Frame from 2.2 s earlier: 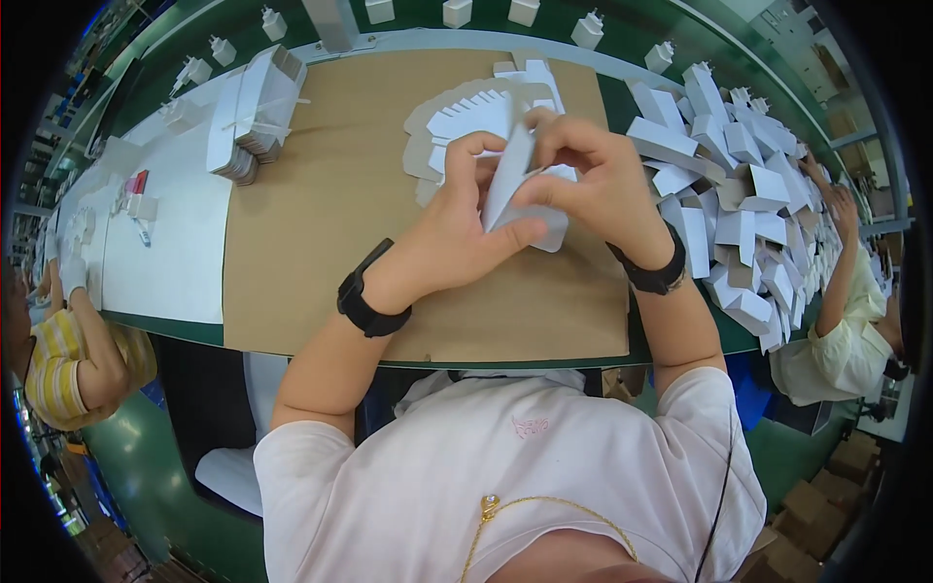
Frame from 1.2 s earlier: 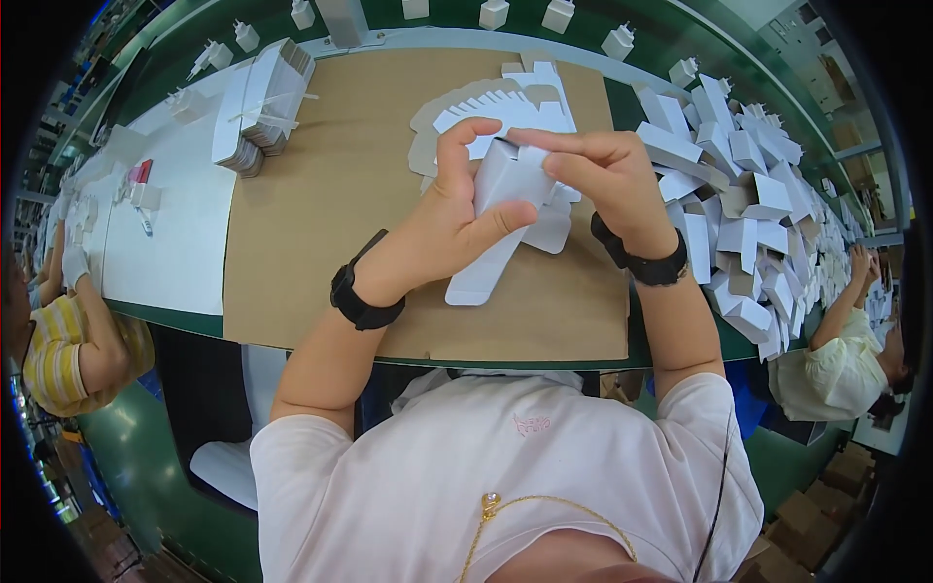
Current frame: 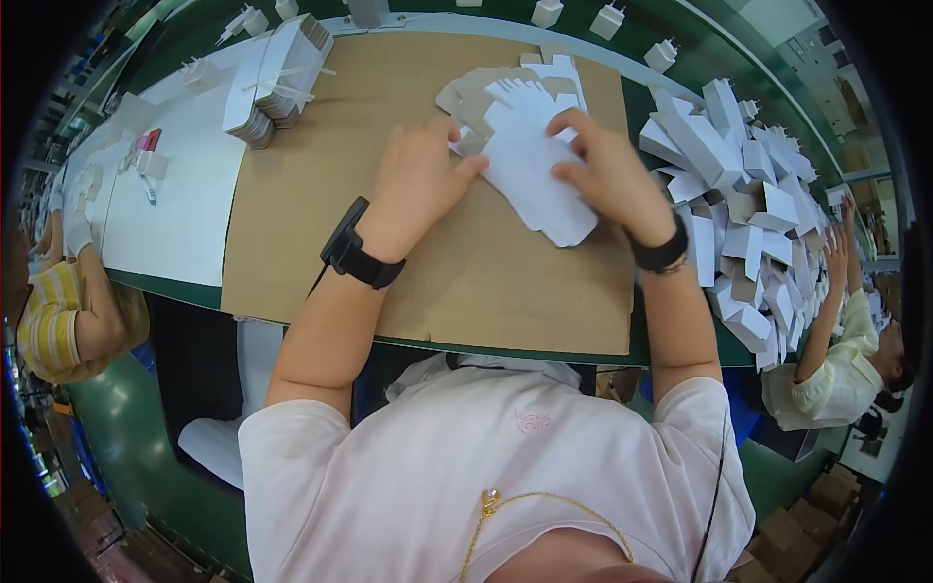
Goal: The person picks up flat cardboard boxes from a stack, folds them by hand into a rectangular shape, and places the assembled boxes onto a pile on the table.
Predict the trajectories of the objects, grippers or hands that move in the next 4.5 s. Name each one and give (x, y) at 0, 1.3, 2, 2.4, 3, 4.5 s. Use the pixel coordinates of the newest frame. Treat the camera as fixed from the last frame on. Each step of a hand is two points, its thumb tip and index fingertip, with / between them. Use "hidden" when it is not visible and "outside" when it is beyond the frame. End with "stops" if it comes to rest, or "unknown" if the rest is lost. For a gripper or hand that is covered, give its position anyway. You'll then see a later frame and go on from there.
white cardboard box: (528, 163) (514, 195) (504, 192) (503, 194) (499, 195) (732, 202)
left hand: (478, 166)/(452, 138) (530, 156)/(515, 122) (537, 172)/(500, 113) (537, 177)/(503, 116) (530, 157)/(499, 108) (527, 149)/(516, 158)
right hand: (565, 164)/(560, 127) (556, 146)/(536, 133) (561, 143)/(541, 121) (558, 141)/(542, 118) (547, 173)/(528, 128) (541, 154)/(553, 105)

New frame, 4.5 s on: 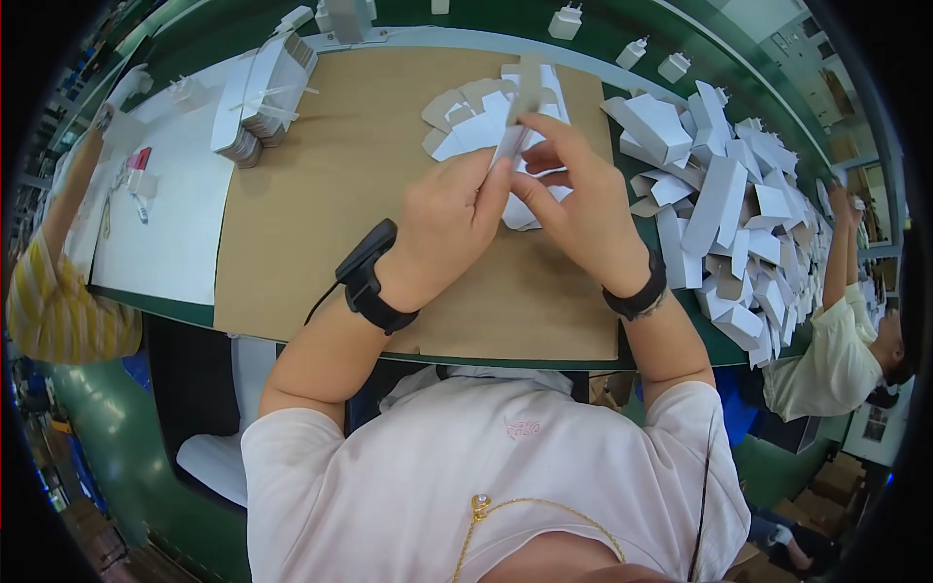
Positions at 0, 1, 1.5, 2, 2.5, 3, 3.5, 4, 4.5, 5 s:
white cardboard box: (513, 134) (493, 236) (477, 233) (814, 183) hidden hidden hidden hidden hidden hidden
white cardboard box: hidden hidden hidden (507, 154) (504, 163) (513, 117) (513, 173) (502, 210) (492, 213) (776, 177)
left hand: (504, 169)/(493, 178) (484, 195)/(456, 133) (487, 196)/(463, 137) (463, 179)/(432, 128) (480, 195)/(466, 152) (500, 165)/(475, 142) (521, 198)/(507, 160) (511, 179)/(493, 135) (521, 200)/(484, 130) (480, 181)/(458, 137)
right hand: (518, 173)/(528, 124) (534, 172)/(509, 150) (519, 194)/(497, 177) (835, 168)/(847, 166) (530, 179)/(527, 134) (573, 154)/(574, 121) (524, 179)/(537, 159) (542, 167)/(524, 158) (551, 160)/(530, 142) (814, 152)/(822, 134)

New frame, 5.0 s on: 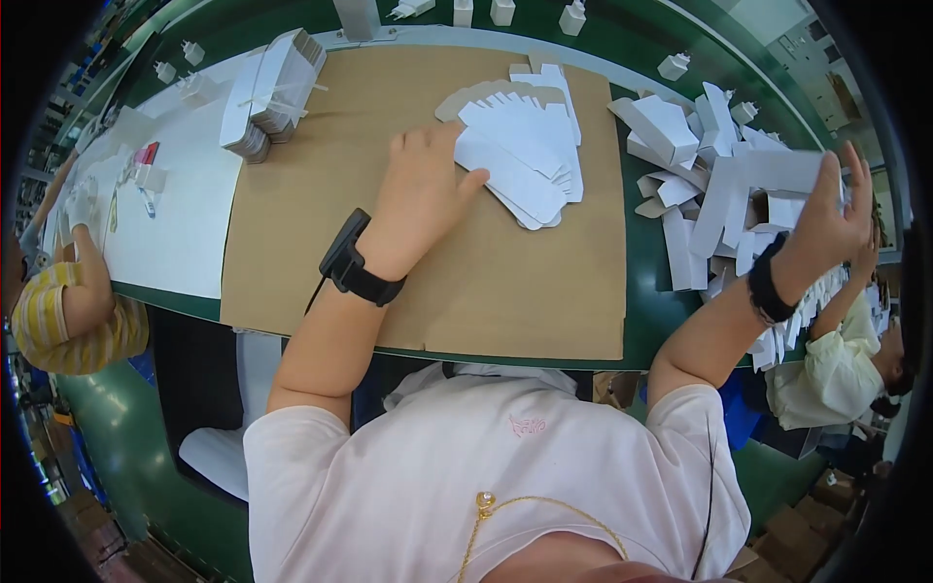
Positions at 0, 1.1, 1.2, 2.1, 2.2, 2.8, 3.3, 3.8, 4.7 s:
white cardboard box: (510, 172) (522, 156) (520, 165) (502, 218) (499, 216) (505, 213) (712, 127) hidden hidden
white cardboard box: hidden hidden hidden hidden hidden hidden (513, 173) (498, 158) (513, 147)
left hand: (487, 173)/(465, 130) (519, 189)/(494, 172) (534, 201)/(501, 158) (517, 198)/(503, 133) (517, 196)/(501, 132) (517, 191)/(496, 127) (471, 150)/(451, 109) (462, 172)/(453, 149) (525, 182)/(498, 143)
right hand: (818, 147)/(825, 129) (526, 163)/(538, 125) (534, 168)/(548, 147) (559, 153)/(539, 133) (555, 154)/(534, 138) (567, 162)/(525, 138) (729, 131)/(733, 99) (517, 165)/(510, 118) (525, 145)/(537, 132)

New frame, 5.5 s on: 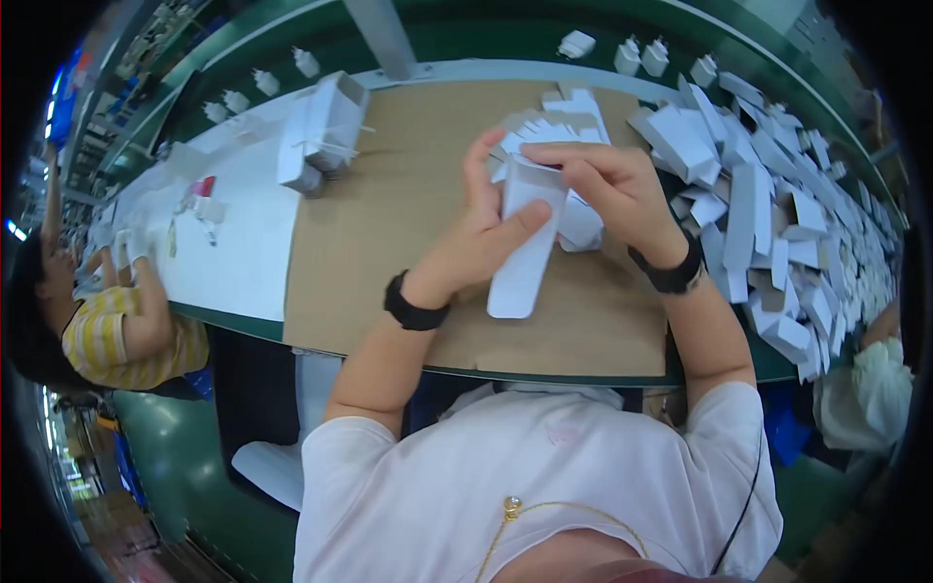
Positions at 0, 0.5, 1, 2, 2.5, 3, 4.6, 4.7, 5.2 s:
white cardboard box: (528, 230) (534, 241) (815, 187) hidden hidden hidden hidden hidden hidden
white cardboard box: hidden hidden (571, 196) (583, 215) (547, 177) (556, 213) hidden hidden hidden
white cardboard box: hidden hidden hidden hidden hidden hidden (555, 188) (551, 184) (554, 162)
left hand: (543, 207)/(500, 137) (552, 221)/(512, 143) (559, 215)/(555, 160) (544, 189)/(549, 135) (558, 182)/(535, 186) (574, 213)/(534, 144) (533, 213)/(531, 196) (535, 213)/(533, 195) (540, 183)/(526, 182)
right hand: (563, 175)/(539, 154) (570, 190)/(545, 168) (837, 163)/(846, 132) (613, 191)/(600, 131) (577, 167)/(568, 132) (585, 173)/(574, 144) (573, 196)/(575, 157) (569, 203)/(568, 160) (568, 170)/(600, 95)

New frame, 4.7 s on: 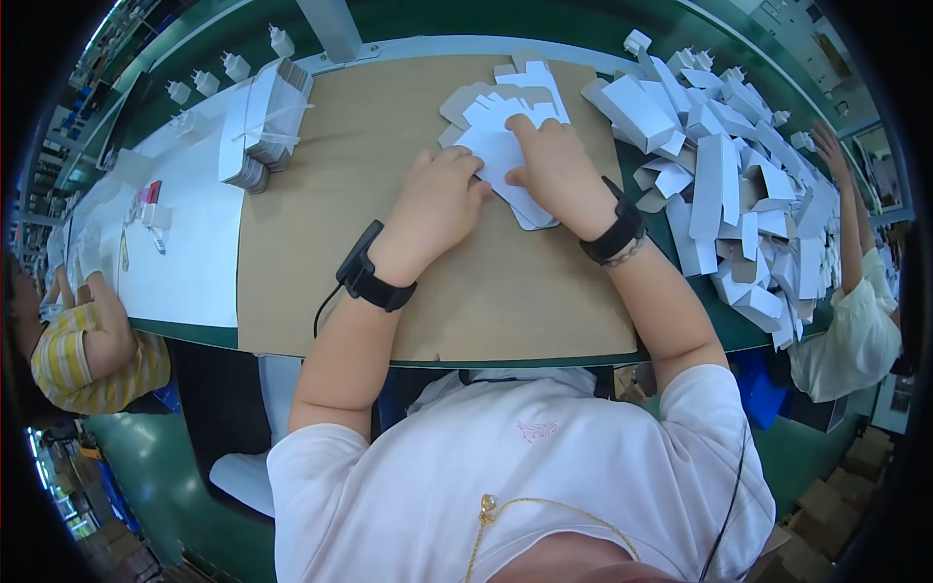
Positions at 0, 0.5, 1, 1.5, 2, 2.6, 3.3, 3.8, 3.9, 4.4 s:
white cardboard box: (499, 154) (501, 129) (496, 173) (497, 207) (501, 205) (627, 170) hidden hidden hidden hidden
white cardboard box: hidden hidden hidden hidden hidden (519, 163) (531, 152) (514, 126) (523, 133) (527, 161)
left hand: (482, 186)/(479, 167) (486, 154)/(471, 153) (530, 186)/(486, 118) (500, 166)/(479, 118) (513, 184)/(479, 117) (517, 191)/(495, 133) (490, 173)/(466, 148) (483, 148)/(483, 145) (490, 156)/(484, 156) (510, 186)/(498, 169)
right hand: (519, 173)/(516, 128) (517, 137)/(551, 56) (516, 161)/(529, 136) (537, 149)/(513, 125) (544, 138)/(516, 122) (723, 141)/(721, 104) (565, 140)/(567, 109) (556, 152)/(551, 117) (540, 153)/(534, 101) (515, 185)/(529, 133)

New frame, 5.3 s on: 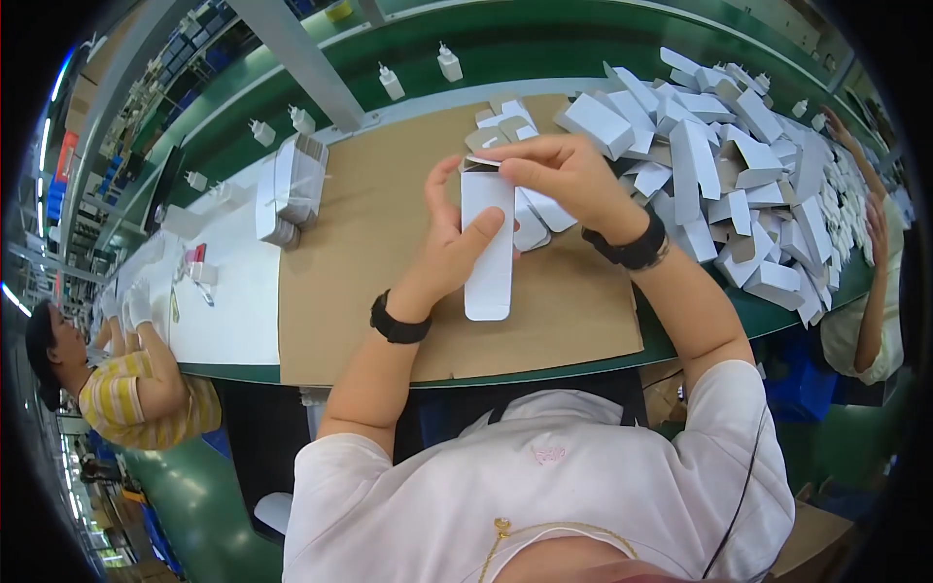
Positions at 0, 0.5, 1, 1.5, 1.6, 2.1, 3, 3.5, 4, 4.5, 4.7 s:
white cardboard box: (487, 233) (483, 232) (659, 75) hidden hidden hidden hidden hidden hidden hidden hidden
white cardboard box: hidden hidden (539, 175) (526, 172) (529, 168) (460, 194) (480, 231) (486, 242) (502, 215) (669, 180) (669, 180)
left hand: (495, 210)/(457, 160) (504, 223)/(464, 166) (489, 211)/(454, 168) (503, 236)/(486, 202) (502, 232)/(484, 198) (491, 202)/(479, 163) (481, 208)/(451, 164) (497, 223)/(461, 166) (478, 211)/(450, 165) (489, 226)/(483, 197) (498, 226)/(488, 195)
right hand: (508, 168)/(485, 153) (511, 176)/(491, 163) (707, 69)/(703, 37) (534, 206)/(534, 152) (536, 199)/(539, 138) (487, 254)/(466, 154) (493, 191)/(485, 179) (504, 184)/(483, 171) (547, 157)/(530, 129) (524, 203)/(523, 161) (530, 198)/(526, 164)

